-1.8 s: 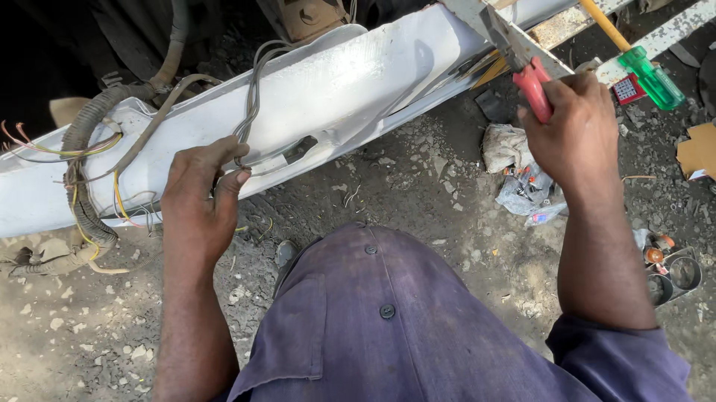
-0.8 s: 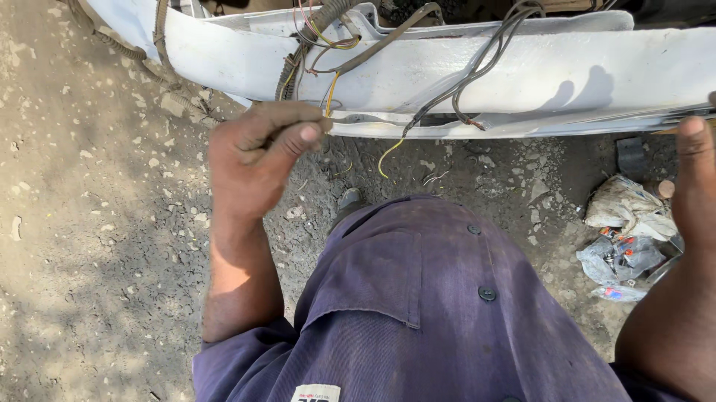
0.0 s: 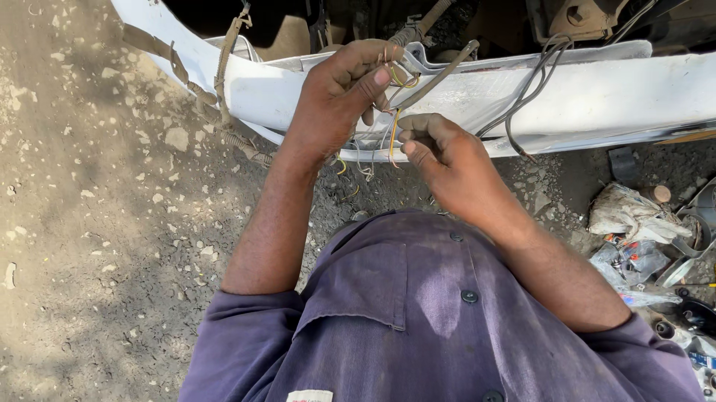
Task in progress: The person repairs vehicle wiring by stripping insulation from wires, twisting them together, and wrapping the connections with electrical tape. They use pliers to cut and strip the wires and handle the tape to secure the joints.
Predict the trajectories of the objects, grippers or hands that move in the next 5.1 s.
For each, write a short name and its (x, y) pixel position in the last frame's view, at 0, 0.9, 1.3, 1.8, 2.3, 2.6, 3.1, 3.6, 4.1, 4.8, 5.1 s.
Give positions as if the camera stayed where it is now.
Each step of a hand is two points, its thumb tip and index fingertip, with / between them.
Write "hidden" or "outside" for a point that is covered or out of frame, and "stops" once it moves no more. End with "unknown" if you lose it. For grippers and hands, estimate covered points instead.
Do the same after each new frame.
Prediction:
brown sleeved cable with yellow and pink wires: (418, 95) (403, 104) (407, 101) (415, 103) (429, 84) (417, 84) (427, 83) (433, 78) (443, 85) (439, 97) (445, 86)
left hand: (384, 71)/(395, 52) (373, 76)/(381, 68) (362, 60)/(371, 56) (368, 70)/(376, 65) (390, 82)/(392, 80) (365, 66)/(371, 48) (372, 85)/(380, 79) (390, 109)/(401, 89) (409, 110)/(402, 104) (393, 135)/(400, 129) (414, 124)/(420, 118)
right hand: (408, 146)/(405, 130) (405, 82)/(398, 66) (399, 98)/(404, 76) (426, 63)/(435, 60) (408, 85)/(413, 109) (435, 93)/(424, 93) (428, 113)/(434, 90) (425, 104)/(413, 84) (426, 119)/(423, 108) (427, 143)/(423, 127) (425, 139)/(420, 127)

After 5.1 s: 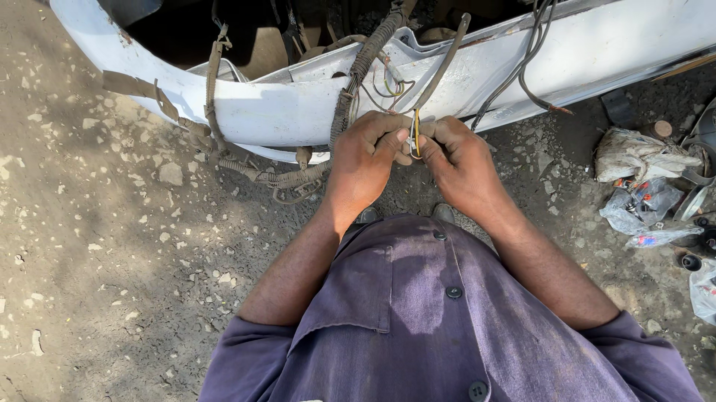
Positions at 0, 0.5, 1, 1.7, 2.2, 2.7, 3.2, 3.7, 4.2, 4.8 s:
brown sleeved cable with yellow and pink wires: (430, 88) (436, 87) (444, 74) (440, 79) (435, 82) (434, 84) (427, 82) stops
left hand: (405, 133)/(410, 125) (406, 118)/(396, 116) (438, 107)/(425, 102) (422, 120)/(405, 103) (418, 121)/(404, 107) (414, 141)/(432, 118) (418, 135)/(433, 120) (420, 131)/(425, 125) (414, 129)/(428, 118) (412, 132)/(428, 118)
right hand: (420, 144)/(413, 133) (442, 133)/(453, 130) (457, 128)/(448, 123) (443, 149)/(431, 138) (437, 150)/(428, 144) (445, 144)/(446, 140) (449, 134)/(439, 137) (432, 137)/(442, 126) (445, 137)/(441, 125) (449, 140)/(443, 122)

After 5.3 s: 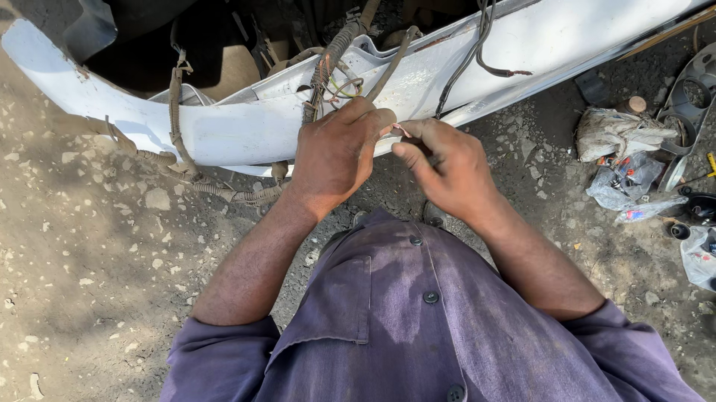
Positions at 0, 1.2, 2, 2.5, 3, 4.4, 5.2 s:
brown sleeved cable with yellow and pink wires: (380, 83) (403, 66) (406, 69) (404, 69) (402, 64) (407, 64) (397, 76)
dark grey twin cable: (478, 47) (463, 64) (441, 59) (439, 60) (439, 59) (445, 58) (440, 68)
left hand: (382, 131)/(389, 119) (418, 112)/(422, 112) (421, 112)/(422, 107) (412, 117)/(415, 114) (425, 101)/(414, 110) (421, 108)/(413, 110) (415, 115)/(407, 115)
right hand: (400, 144)/(399, 136) (460, 120)/(450, 121) (433, 121)/(421, 119) (436, 114)/(421, 120) (430, 115)/(423, 132) (420, 121)/(413, 117) (424, 137)/(416, 134)

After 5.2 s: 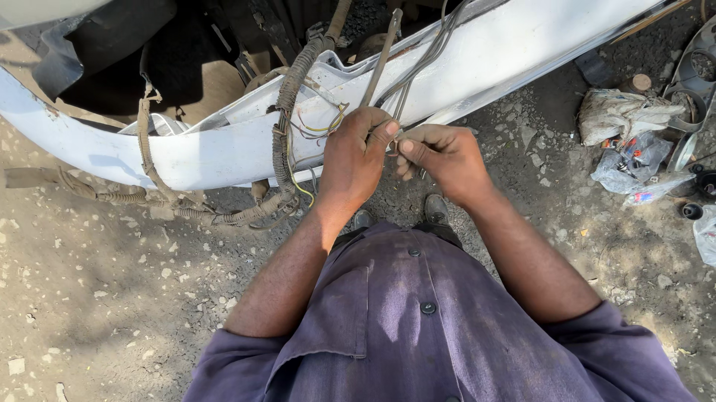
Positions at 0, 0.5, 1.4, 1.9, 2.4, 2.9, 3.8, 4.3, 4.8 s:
red-handled pliers: hidden hidden (432, 191) (428, 179) (424, 185) (464, 167) (424, 181) (438, 155) (428, 171)
brown sleeved cable with yellow and pink wires: (373, 83) (362, 91) (362, 78) (361, 82) (366, 68) stops
dark grey twin cable: (416, 69) (406, 71) (398, 68) (398, 69) (400, 59) (394, 57) (394, 55) (388, 53) (396, 58)
left hand: (393, 121)/(387, 120) (381, 123)/(380, 129) (389, 109)/(384, 117) (389, 110)/(384, 116) (384, 102)/(389, 110) (387, 96)/(387, 103) (380, 96)/(386, 105) (379, 95)/(379, 101) (383, 102)/(383, 104)

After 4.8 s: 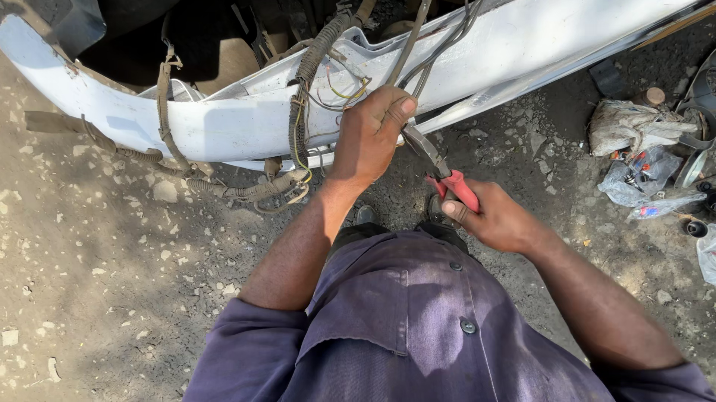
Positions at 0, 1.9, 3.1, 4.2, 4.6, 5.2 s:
red-handled pliers: (444, 176) hidden hidden outside stops
brown sleeved cable with yellow and pink wires: (398, 66) (339, 96) (315, 96) (378, 134) (378, 134) hidden
dark grey twin cable: (432, 58) (375, 78) (386, 39) (439, 132) (439, 132) hidden
left hand: (413, 102)/(410, 104) (337, 147)/(327, 129) (315, 144)/(303, 136) (369, 214)/(358, 204) (431, 254)/(428, 251) (497, 231)/(473, 241)

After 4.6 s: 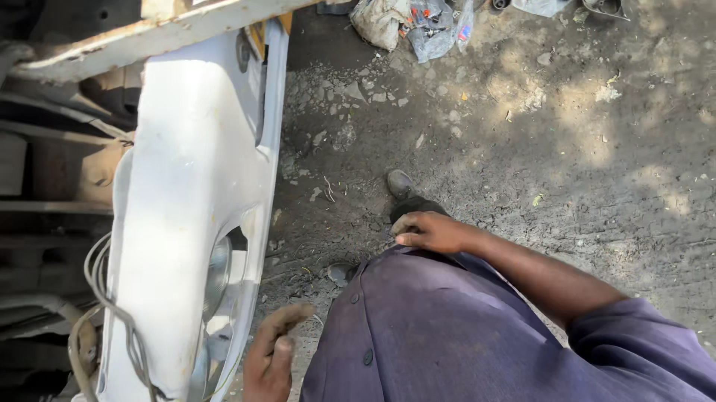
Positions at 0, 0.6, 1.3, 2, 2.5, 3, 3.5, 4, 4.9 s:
black electrical tape roll: hidden hidden outside outside outside (524, 65) (532, 58) (361, 39) (102, 11)
black electrical tape roll: hidden hidden outside outside outside (519, 67) (488, 101) hidden hidden
left hand: (287, 332)/(298, 304) (295, 279)/(313, 264) (369, 160)/(381, 152) (484, 96)/(494, 86) (503, 93)/(498, 91) (499, 134)/(498, 141) (456, 163)/(455, 165) (364, 208)/(356, 199) (322, 270)/(308, 277)
right hand: (399, 244)/(395, 233) (401, 259)/(397, 257) (481, 182)/(482, 183) (477, 187)/(475, 193) (490, 160)/(483, 169) (504, 150)/(508, 132) (486, 173)/(478, 153) (421, 163)/(416, 165) (145, 48)/(123, 27)

